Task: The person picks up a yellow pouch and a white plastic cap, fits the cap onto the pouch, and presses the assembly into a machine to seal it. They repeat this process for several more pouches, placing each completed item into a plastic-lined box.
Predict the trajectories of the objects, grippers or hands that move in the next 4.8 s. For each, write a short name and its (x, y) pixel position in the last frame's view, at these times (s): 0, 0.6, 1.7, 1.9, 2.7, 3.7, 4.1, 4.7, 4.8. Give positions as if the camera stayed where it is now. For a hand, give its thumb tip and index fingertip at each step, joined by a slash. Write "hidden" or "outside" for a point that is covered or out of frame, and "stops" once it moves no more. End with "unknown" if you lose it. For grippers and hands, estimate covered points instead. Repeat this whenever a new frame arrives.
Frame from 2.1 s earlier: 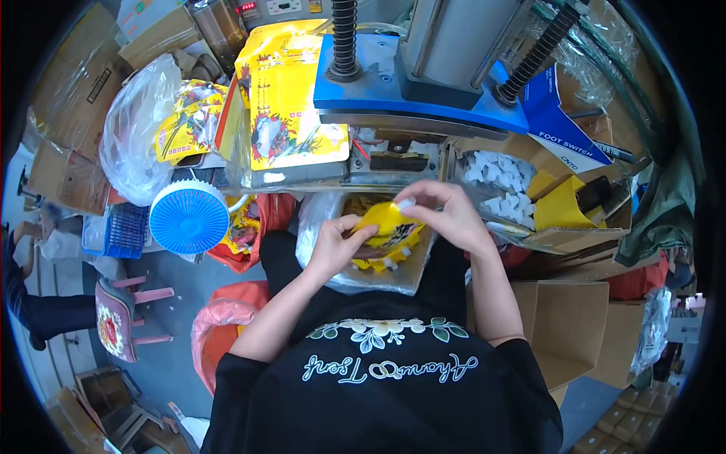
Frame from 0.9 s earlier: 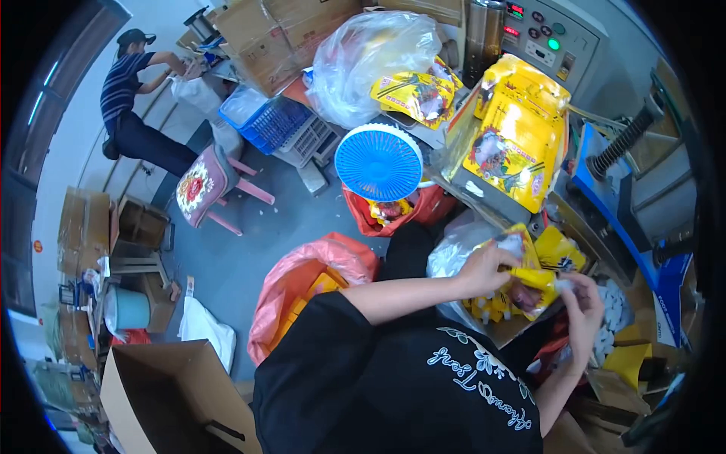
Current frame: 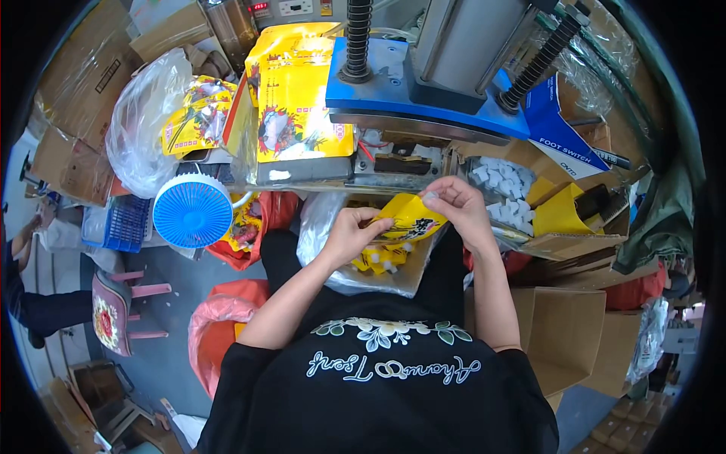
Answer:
yellow pouch: (406, 221) (400, 200) hidden hidden hidden hidden hidden hidden hidden
yellow pouch: (303, 111) (303, 111) (386, 230) (396, 239) (409, 197) hidden hidden hidden hidden
yellow pouch: hidden hidden (294, 113) (294, 113) (294, 113) (372, 207) (387, 231) (400, 233) (398, 223)
white plastic cap: hidden hidden hidden hidden hidden (450, 191) (417, 218) (414, 210) (418, 199)
left hand: (388, 224)/(387, 223) (393, 185)/(397, 188) (375, 241)/(379, 231) (377, 248)/(376, 239) (392, 184)/(395, 189) (360, 223)/(362, 214) (377, 240)/(374, 235) (390, 236)/(389, 235) (390, 228)/(391, 234)
right hand: (425, 202)/(424, 187) (492, 210)/(495, 202) (428, 227)/(424, 216) (411, 226)/(410, 217) (491, 181)/(493, 167) (454, 196)/(455, 185) (421, 222)/(421, 212) (415, 214)/(413, 204) (420, 205)/(417, 191)

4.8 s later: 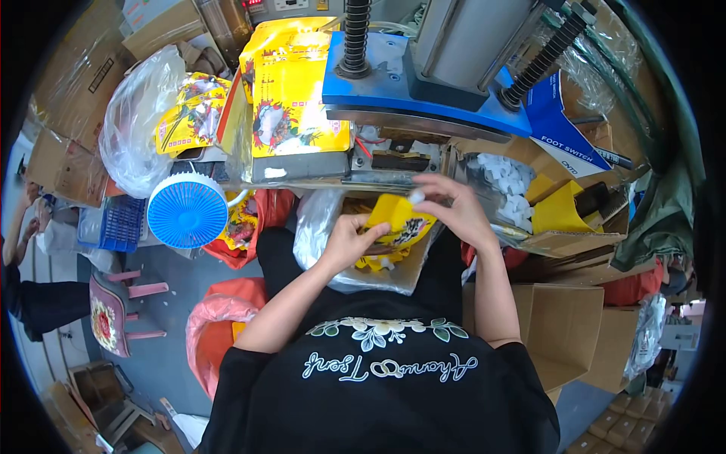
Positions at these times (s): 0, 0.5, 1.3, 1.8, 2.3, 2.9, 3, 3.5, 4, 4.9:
yellow pouch: (396, 221) (398, 201) (384, 241) hidden hidden hidden hidden hidden hidden hidden
yellow pouch: (299, 107) (299, 107) (375, 217) (402, 202) (398, 189) hidden hidden hidden hidden hidden
yellow pouch: hidden hidden (296, 107) (296, 107) (296, 107) (378, 227) (365, 228) (389, 229) (398, 201) (394, 199)
yellow pouch: hidden hidden hidden hidden hidden (297, 107) (297, 107) (297, 107) (297, 107) (343, 192)
white plastic cap: hidden hidden (412, 211) (407, 146) hidden hidden hidden hidden hidden hidden
white plastic cap: hidden hidden hidden hidden (483, 193) (411, 204) (412, 201) (415, 211) hidden hidden
left hand: (388, 227)/(389, 231) (392, 180)/(395, 181) (364, 231)/(366, 225) (394, 182)/(398, 187) (325, 153)/(302, 121) (359, 228)/(357, 231) (352, 224)/(354, 226) (377, 241)/(373, 235) (392, 184)/(396, 187) (343, 213)/(347, 205)
right hand: (419, 203)/(415, 188) (491, 186)/(495, 181) (413, 218)/(414, 203) (488, 185)/(496, 174) (485, 195)/(485, 191) (418, 207)/(415, 194) (416, 208)/(412, 196) (420, 215)/(414, 203) (477, 172)/(480, 158) (449, 185)/(449, 172)

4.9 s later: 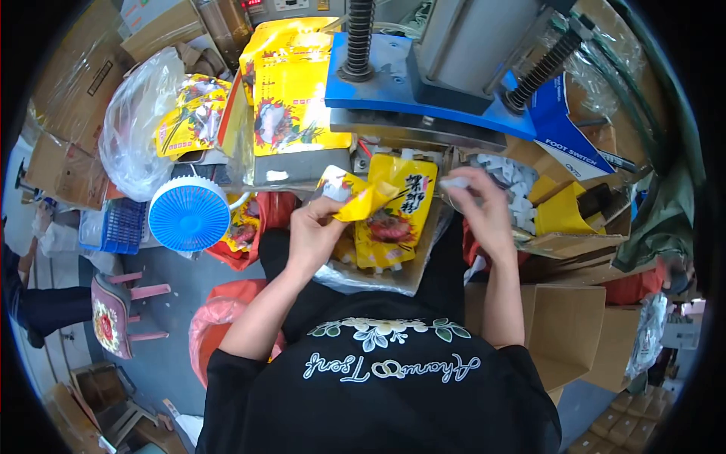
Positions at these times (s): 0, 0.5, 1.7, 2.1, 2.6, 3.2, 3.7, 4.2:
yellow pouch: (346, 195) (393, 218) (378, 220) hidden hidden hidden hidden hidden
yellow pouch: (299, 109) (299, 109) (297, 153) (384, 204) (392, 231) (407, 231) (403, 206) (402, 197)
yellow pouch: hidden hidden hidden (298, 106) (298, 106) (298, 106) (298, 106) (305, 163)
white plastic cap: (454, 183) (405, 165) (389, 181) hidden hidden hidden hidden hidden
white plastic cap: hidden hidden hidden hidden (419, 214) (433, 187) hidden hidden
left hand: (346, 217)/(350, 208) (385, 207)/(386, 212) (309, 173)/(308, 169) (369, 213)/(368, 214) (376, 239)/(374, 234) (397, 222)/(397, 225) (392, 186)/(396, 188) (310, 189)/(305, 170)
right hand: (453, 188)/(453, 175) (441, 188)/(448, 163) (491, 178)/(493, 173) (480, 205)/(476, 192) (420, 220)/(418, 207) (432, 195)/(431, 176) (474, 164)/(480, 153) (489, 177)/(489, 169)

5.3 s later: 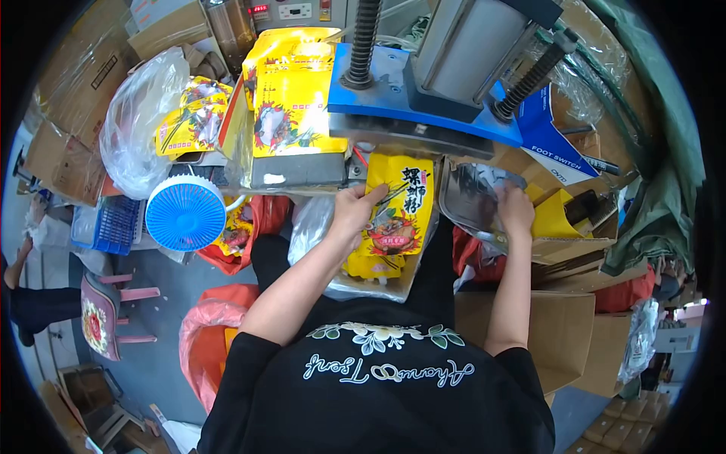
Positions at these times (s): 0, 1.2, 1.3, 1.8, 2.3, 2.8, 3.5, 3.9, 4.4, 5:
yellow pouch: (298, 112) (388, 236) (390, 219) (396, 209) (396, 204) hidden hidden hidden hidden hidden
yellow pouch: hidden (299, 113) (299, 113) (299, 113) (305, 163) (391, 234) (397, 202) (397, 202) (397, 202) hidden
yellow pouch: hidden hidden hidden hidden (296, 109) (296, 109) (296, 109) (308, 157) (380, 196) (394, 228)
white plastic cap: hidden (401, 213) (401, 186) hidden hidden hidden hidden hidden hidden hidden
white plastic cap: hidden hidden hidden (455, 176) (456, 184) (405, 212) hidden hidden hidden hidden
white plastic cap: hidden hidden hidden hidden hidden hidden hidden hidden (482, 186) (411, 204)
left hand: (385, 188)/(389, 192) (370, 242)/(368, 241) (373, 226)/(373, 228) (381, 187)/(383, 186) (302, 184)/(302, 178) (375, 242)/(372, 243) (356, 163)/(355, 155) (314, 197)/(308, 167) (359, 219)/(358, 216) (373, 233)/(373, 235)
right hand: (498, 192)/(505, 184) (404, 218)/(404, 202) (419, 202)/(421, 179) (460, 182)/(458, 172) (454, 186)/(454, 179) (409, 219)/(407, 204) (481, 177)/(490, 167) (474, 187)/(481, 175) (479, 189)/(482, 184) (410, 209)/(405, 194)

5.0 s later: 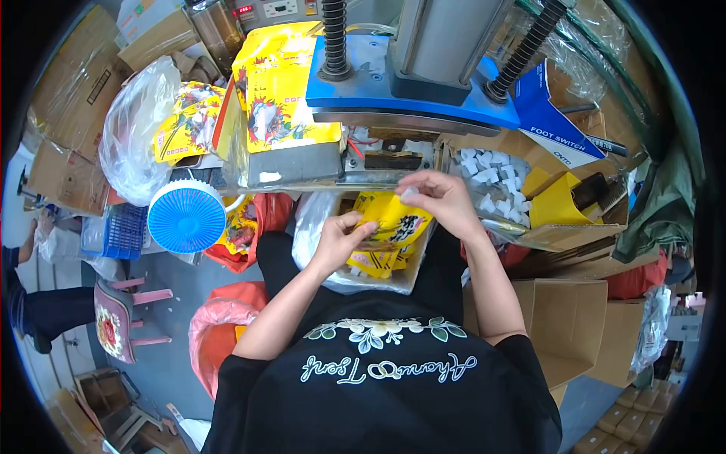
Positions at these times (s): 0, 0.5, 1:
yellow pouch: (391, 220) (395, 197) (394, 197)
yellow pouch: (290, 109) (290, 109) (298, 158)
left hand: (372, 226)/(373, 227) (380, 178)/(387, 182) (309, 183)/(299, 164)
right hand: (407, 200)/(400, 184) (480, 175)/(484, 170) (473, 174)/(477, 165)

